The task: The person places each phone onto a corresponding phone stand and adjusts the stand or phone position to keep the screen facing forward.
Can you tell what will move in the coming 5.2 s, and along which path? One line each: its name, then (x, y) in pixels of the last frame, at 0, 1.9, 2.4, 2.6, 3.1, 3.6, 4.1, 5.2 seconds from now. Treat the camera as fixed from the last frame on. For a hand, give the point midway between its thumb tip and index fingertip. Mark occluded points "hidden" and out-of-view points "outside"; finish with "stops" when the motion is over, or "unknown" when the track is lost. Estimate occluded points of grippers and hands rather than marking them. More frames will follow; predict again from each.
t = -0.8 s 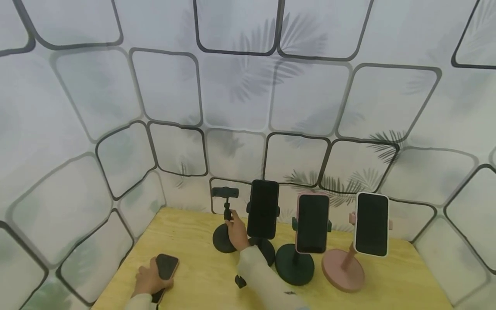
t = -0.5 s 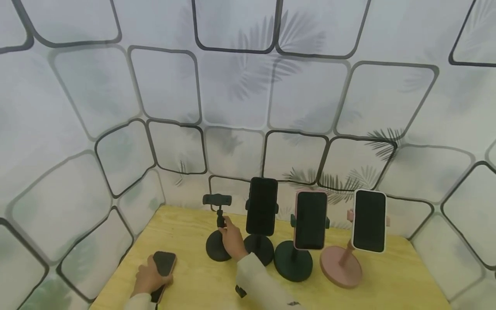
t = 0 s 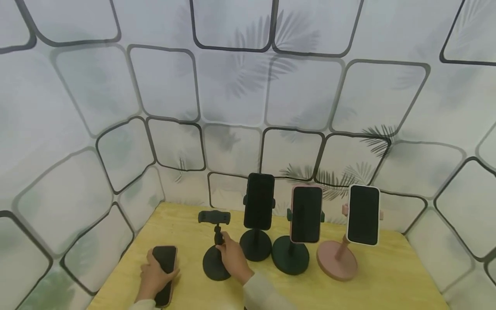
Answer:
phone in pink case: (162, 275) (234, 257) (240, 249) stops
black phone stand with round base: (218, 245) hidden hidden hidden (240, 295) stops
left hand: (165, 260) (237, 233) (243, 226) (243, 226) (244, 228) stops

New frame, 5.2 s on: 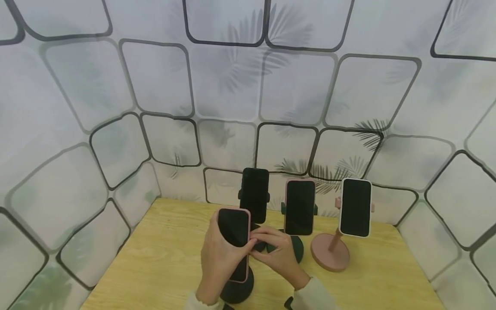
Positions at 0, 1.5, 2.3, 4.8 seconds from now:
phone in pink case: (233, 245) (236, 244) (234, 244) (210, 209)
black phone stand with round base: (237, 288) (237, 287) (235, 286) (213, 241)
left hand: (240, 224) (240, 233) (226, 236) (209, 220)
right hand: (249, 242) (253, 242) (239, 220) (290, 268)

